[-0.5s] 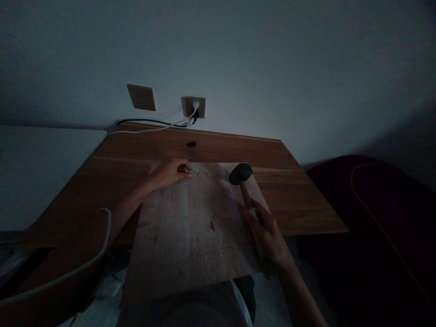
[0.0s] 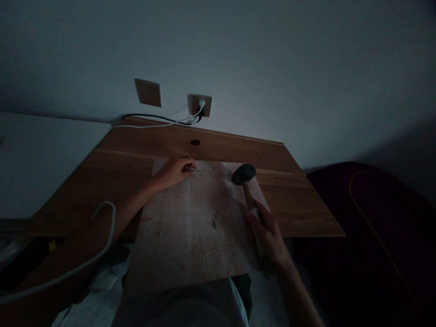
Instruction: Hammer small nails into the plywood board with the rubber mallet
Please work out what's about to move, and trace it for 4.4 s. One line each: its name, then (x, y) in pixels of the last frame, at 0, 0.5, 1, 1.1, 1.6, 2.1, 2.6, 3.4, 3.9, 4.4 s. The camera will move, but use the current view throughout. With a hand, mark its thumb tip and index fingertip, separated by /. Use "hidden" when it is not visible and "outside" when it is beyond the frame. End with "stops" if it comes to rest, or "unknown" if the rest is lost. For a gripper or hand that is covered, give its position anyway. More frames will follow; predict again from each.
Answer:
rubber mallet with wooden handle: hidden (250, 201) (235, 195) (235, 195) (229, 192) (220, 190) (216, 190) (214, 194) (242, 204) (240, 206)
left hand: (193, 173)/(193, 172) (193, 173)/(195, 174) (193, 172)/(195, 173) (193, 173)/(196, 173) (193, 170)/(194, 172) (193, 172)/(196, 173) (196, 177)/(195, 167) (197, 177)/(196, 167) (193, 171)/(194, 173) (219, 218)/(217, 223)

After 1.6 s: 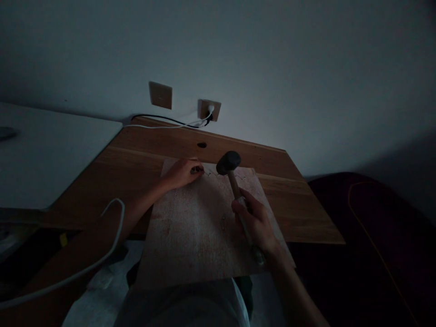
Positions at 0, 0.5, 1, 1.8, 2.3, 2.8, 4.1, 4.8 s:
rubber mallet with wooden handle: (238, 194) (228, 191) (225, 191) (222, 195) (249, 207) stops
small metal nail: hidden hidden hidden hidden hidden hidden (193, 184) (198, 170)
left hand: (201, 172)/(202, 173) (201, 173)/(204, 174) (203, 178)/(203, 169) (204, 178)/(204, 169) (201, 173)/(201, 174) (226, 219)/(224, 223) (191, 185)/(197, 185) (193, 173)/(198, 173)
right hand: (232, 200)/(230, 191) (224, 197)/(221, 189) (219, 196)/(217, 187) (217, 200)/(215, 190) (245, 212)/(243, 202) (242, 213)/(240, 202) stops

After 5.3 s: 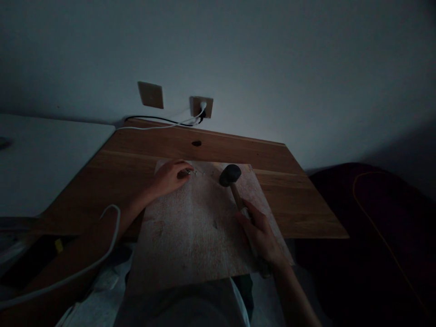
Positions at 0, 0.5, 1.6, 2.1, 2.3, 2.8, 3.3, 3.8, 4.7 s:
rubber mallet with wooden handle: (240, 205) hidden (207, 192) (239, 206) (244, 209) stops
small metal nail: (215, 223) (215, 223) (215, 223) (215, 223) (215, 223) (202, 215) (189, 208) (177, 202) (175, 203)
left hand: (187, 175)/(193, 172) (190, 173)/(191, 174) (190, 178)/(191, 163) (188, 173)/(187, 175) (189, 173)/(190, 171) (218, 236)/(217, 241) (201, 230)/(204, 238) (177, 205)/(180, 207) (175, 208)/(175, 204)

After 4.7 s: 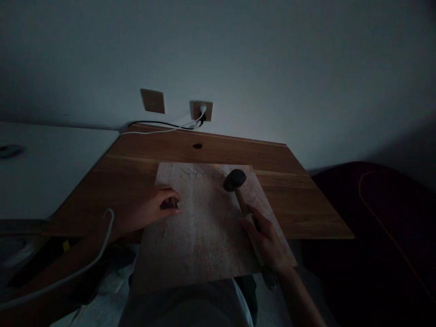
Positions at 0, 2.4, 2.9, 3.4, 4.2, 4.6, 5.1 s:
rubber mallet with wooden handle: (245, 211) (245, 210) (244, 210) (228, 204) (200, 193) (200, 194) (205, 188)
small metal nail: (177, 204) (181, 171) (181, 174) (181, 173) hidden hidden (183, 175)
left hand: (177, 209)/(177, 206) (180, 174)/(177, 174) (176, 177)/(177, 180) (176, 178)/(183, 173) (184, 180)/(183, 170) (179, 177)/(180, 171) (180, 177)/(182, 175)

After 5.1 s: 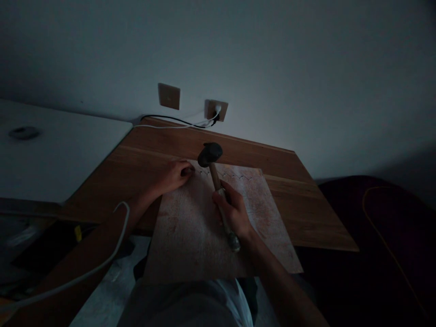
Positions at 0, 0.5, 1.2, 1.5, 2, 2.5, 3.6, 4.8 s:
rubber mallet with wooden handle: (218, 187) (209, 195) (210, 194) (209, 194) (214, 190) (209, 194) (250, 226) (253, 225)
left hand: (191, 174)/(193, 172) (194, 177)/(194, 164) (193, 176)/(194, 163) (192, 176)/(193, 162) (190, 171)/(191, 173) (192, 176)/(193, 160) (201, 173)/(201, 175) (203, 172)/(199, 173)
right hand: (212, 192)/(210, 184) (203, 201)/(201, 188) (204, 200)/(201, 188) (204, 200)/(200, 188) (208, 196)/(207, 184) (204, 199)/(202, 188) (253, 223)/(246, 219) (252, 176)/(244, 176)

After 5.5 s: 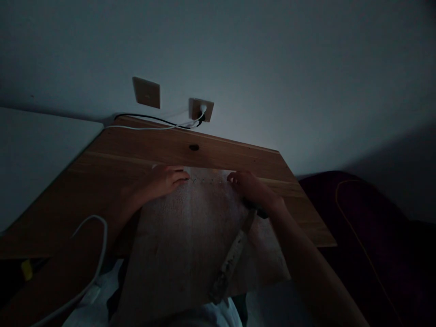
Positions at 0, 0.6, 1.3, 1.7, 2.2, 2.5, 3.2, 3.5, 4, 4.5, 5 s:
left hand: (185, 179)/(189, 181) (186, 178)/(188, 180) (171, 163)/(170, 173) (178, 182)/(177, 182) (189, 177)/(179, 185) (187, 164)/(182, 175) (192, 181)/(193, 182) (201, 176)/(195, 181) (204, 181)/(205, 180) (209, 180)/(196, 185) (205, 178)/(197, 184)
right hand: (235, 181)/(227, 183) (233, 181)/(230, 186) (232, 181)/(230, 186) (229, 181)/(226, 185) (222, 181)/(221, 185) (224, 181)/(219, 185) (220, 181)/(214, 181) (216, 181)/(210, 184) stops

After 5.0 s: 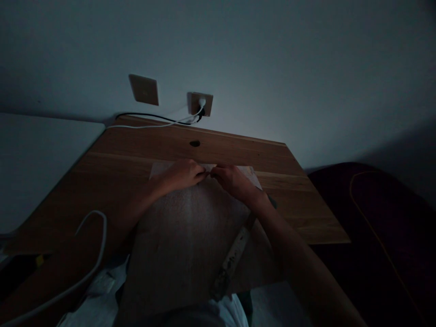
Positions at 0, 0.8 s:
left hand: (206, 174)/(198, 180) (205, 194)/(207, 196)
right hand: (218, 175)/(210, 180) (219, 191)/(209, 192)

